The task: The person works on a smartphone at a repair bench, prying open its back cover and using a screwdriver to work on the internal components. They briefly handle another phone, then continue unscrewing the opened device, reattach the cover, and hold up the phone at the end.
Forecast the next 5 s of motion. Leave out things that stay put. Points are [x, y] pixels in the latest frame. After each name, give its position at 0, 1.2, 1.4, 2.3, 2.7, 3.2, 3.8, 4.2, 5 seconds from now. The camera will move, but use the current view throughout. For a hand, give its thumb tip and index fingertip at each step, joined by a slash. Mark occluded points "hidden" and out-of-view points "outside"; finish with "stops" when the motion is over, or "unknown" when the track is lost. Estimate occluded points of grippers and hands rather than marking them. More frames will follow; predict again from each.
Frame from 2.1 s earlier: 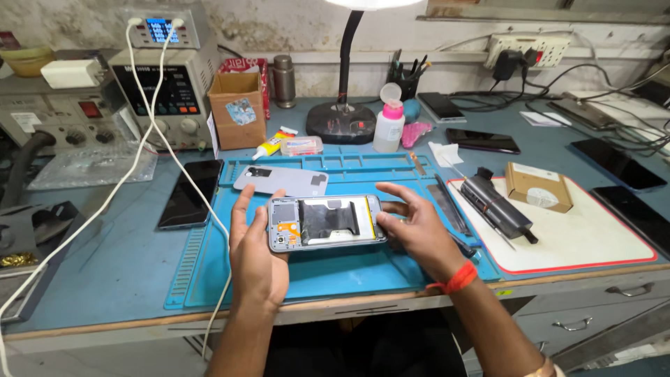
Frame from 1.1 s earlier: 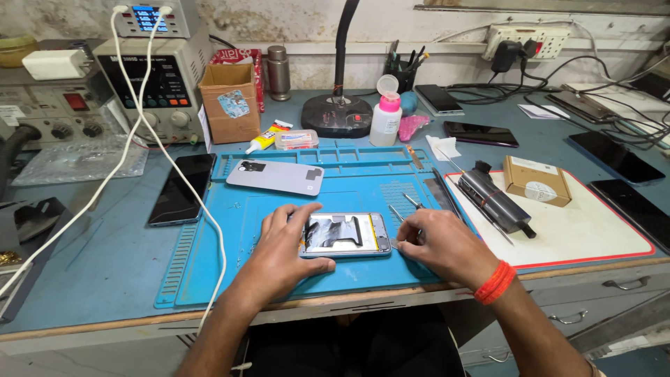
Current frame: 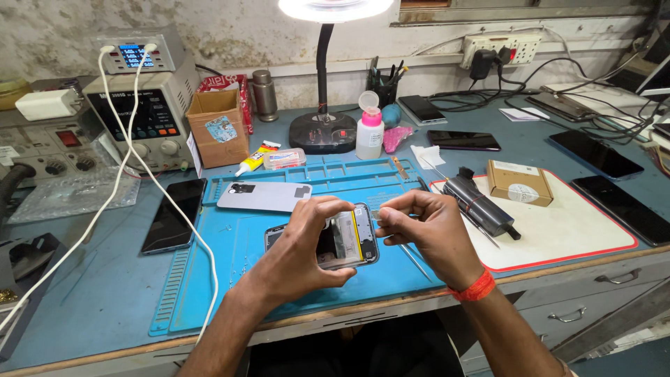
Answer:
opened smartphone: [327, 240] [322, 248] [302, 251] stops
black precision screwdriver: hidden [395, 212] [396, 193] [313, 196] [307, 198] [305, 201] [237, 226] [275, 215] [316, 183]
left hand: [348, 278]/[347, 207] [333, 270]/[337, 211] [272, 243]/[267, 209] [174, 270]/[178, 262] [170, 278]/[171, 270] [159, 281]/[151, 274] [171, 269]/[164, 230] [167, 266]/[167, 235] [277, 237]/[273, 186]
right hand: [386, 214]/[380, 214] [389, 220]/[403, 212] [386, 199]/[393, 197] [309, 207]/[317, 199] [303, 211]/[311, 204] [302, 214]/[313, 210] [242, 237]/[245, 225] [275, 216]/[277, 210] [315, 181]/[332, 136]

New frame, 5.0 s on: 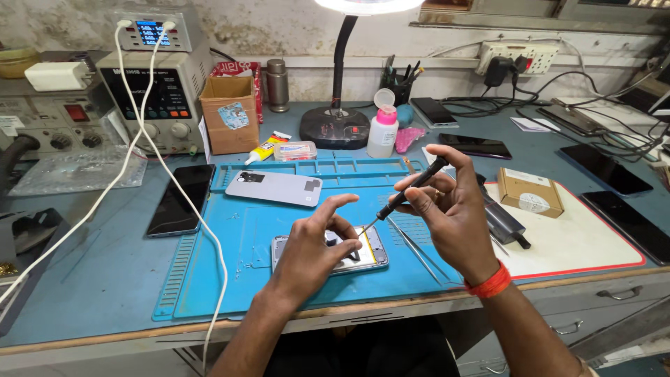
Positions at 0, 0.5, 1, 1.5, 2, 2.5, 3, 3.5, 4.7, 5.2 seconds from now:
black precision screwdriver: [403, 195] [411, 195] [407, 199] [402, 202] [395, 203] [393, 203] [396, 202] [392, 203] [392, 203] [402, 203]
left hand: [360, 245]/[358, 195] [372, 243]/[366, 196] [383, 248]/[382, 206] [373, 250]/[382, 203] [371, 252]/[378, 202] [371, 250]/[378, 203] [270, 236]/[272, 223] [258, 262]/[254, 253] [312, 238]/[306, 237] [369, 234]/[368, 211]
right hand: [409, 194]/[426, 151] [416, 194]/[428, 149] [408, 204]/[408, 158] [401, 205]/[400, 162] [395, 207]/[387, 167] [391, 207]/[384, 167] [388, 206]/[391, 167] [386, 208]/[386, 171] [382, 211]/[385, 176] [388, 212]/[403, 172]

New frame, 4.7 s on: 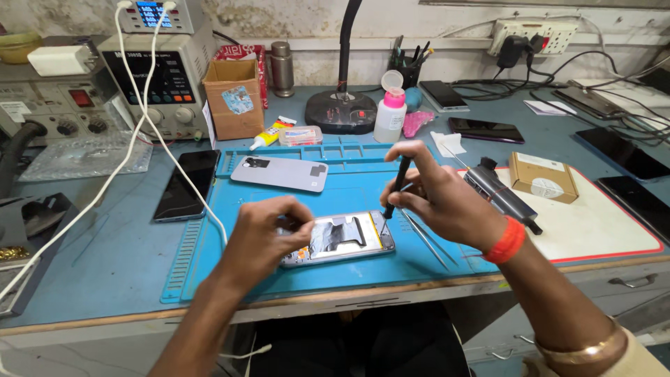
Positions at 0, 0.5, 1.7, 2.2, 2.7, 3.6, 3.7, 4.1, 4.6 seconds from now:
black precision screwdriver: [396, 190] [406, 190] [407, 181] [397, 183] [398, 176] [405, 178] [399, 178] [399, 179] [405, 183]
left hand: [313, 226]/[307, 225] [372, 222]/[372, 198] [380, 220]/[385, 194] [375, 216]/[379, 195] [358, 203]/[358, 174] [371, 196]/[363, 163] [374, 199]/[363, 165] [383, 221]/[375, 185] [385, 215]/[380, 188]
right hand: [386, 198]/[389, 161] [392, 199]/[408, 157] [397, 185]/[406, 136] [393, 191]/[386, 147] [387, 177]/[392, 141] [390, 181]/[407, 141] [386, 184]/[395, 143] [384, 185]/[394, 149] [396, 187]/[408, 148]

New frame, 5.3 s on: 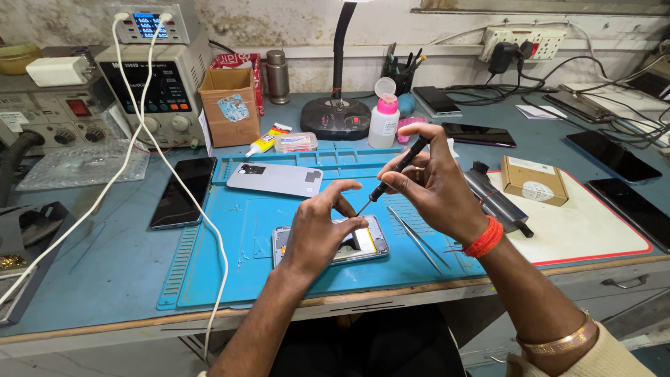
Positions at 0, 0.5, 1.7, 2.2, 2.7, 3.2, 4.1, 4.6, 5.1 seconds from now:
black precision screwdriver: [393, 176] [388, 175] [374, 175] [375, 178] [370, 177] [375, 177] [399, 173] [405, 194] [400, 207]
left hand: [368, 224]/[360, 185] [355, 219]/[367, 179] [304, 217]/[318, 184] [243, 242]/[242, 237] [246, 240]/[242, 237] [333, 220]/[331, 201] [367, 223]/[363, 192] [380, 247]/[382, 210] [372, 256]/[381, 212]
right hand: [387, 177]/[402, 136] [383, 176]/[390, 133] [364, 177]/[369, 138] [365, 180]/[370, 146] [357, 180]/[359, 148] [363, 178]/[372, 142] [393, 173]/[406, 134] [397, 206]/[406, 158] [394, 220]/[385, 179]

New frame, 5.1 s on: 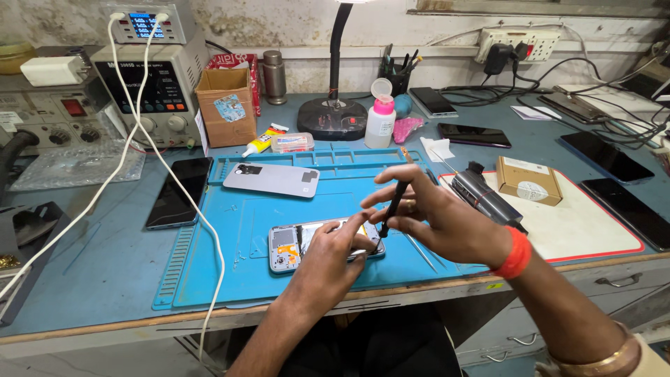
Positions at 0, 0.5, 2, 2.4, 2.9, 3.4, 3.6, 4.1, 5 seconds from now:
black precision screwdriver: [393, 209] [386, 213] [390, 209] [389, 210] [393, 201] [398, 194] [403, 188] [400, 192] [386, 195]
left hand: [365, 257]/[375, 214] [295, 240]/[305, 214] [331, 246]/[329, 227] [367, 251]/[362, 226] [372, 250]/[363, 227] [369, 239]/[363, 217] [375, 237]/[372, 213] [372, 239]/[382, 210] [246, 233]/[249, 221]
right hand: [386, 222]/[378, 182] [379, 221]/[374, 188] [380, 212]/[387, 184] [377, 217]/[382, 188] [382, 209]/[393, 174] [392, 198]/[400, 161] [398, 193]/[405, 156] [393, 196]/[400, 161] [375, 196]/[380, 165]

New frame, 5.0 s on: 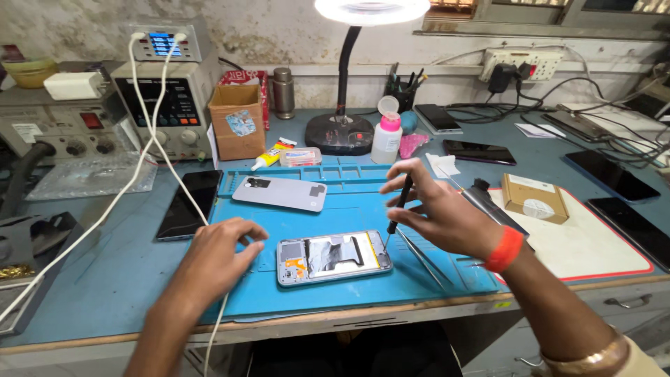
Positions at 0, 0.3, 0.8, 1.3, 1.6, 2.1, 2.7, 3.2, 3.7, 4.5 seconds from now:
black precision screwdriver: [399, 209] [398, 210] [404, 214] [406, 213] [407, 214] [412, 211] [407, 213] [418, 198] [424, 194] [400, 197]
left hand: [261, 245]/[264, 233] [261, 268]/[255, 255] [263, 269]/[259, 262] [260, 265]/[258, 258] [262, 274]/[259, 263] [256, 280]/[250, 270] [341, 250]/[338, 227] [383, 246]/[376, 212] [389, 241]/[381, 209] [367, 243]/[378, 195]
right hand: [388, 210]/[393, 180] [390, 212]/[392, 183] [396, 213]/[403, 187] [395, 211]/[401, 184] [398, 216]/[406, 187] [401, 214]/[411, 184] [395, 211]/[404, 179] [413, 196]/[427, 162] [420, 194]/[431, 151] [393, 200]/[392, 163]

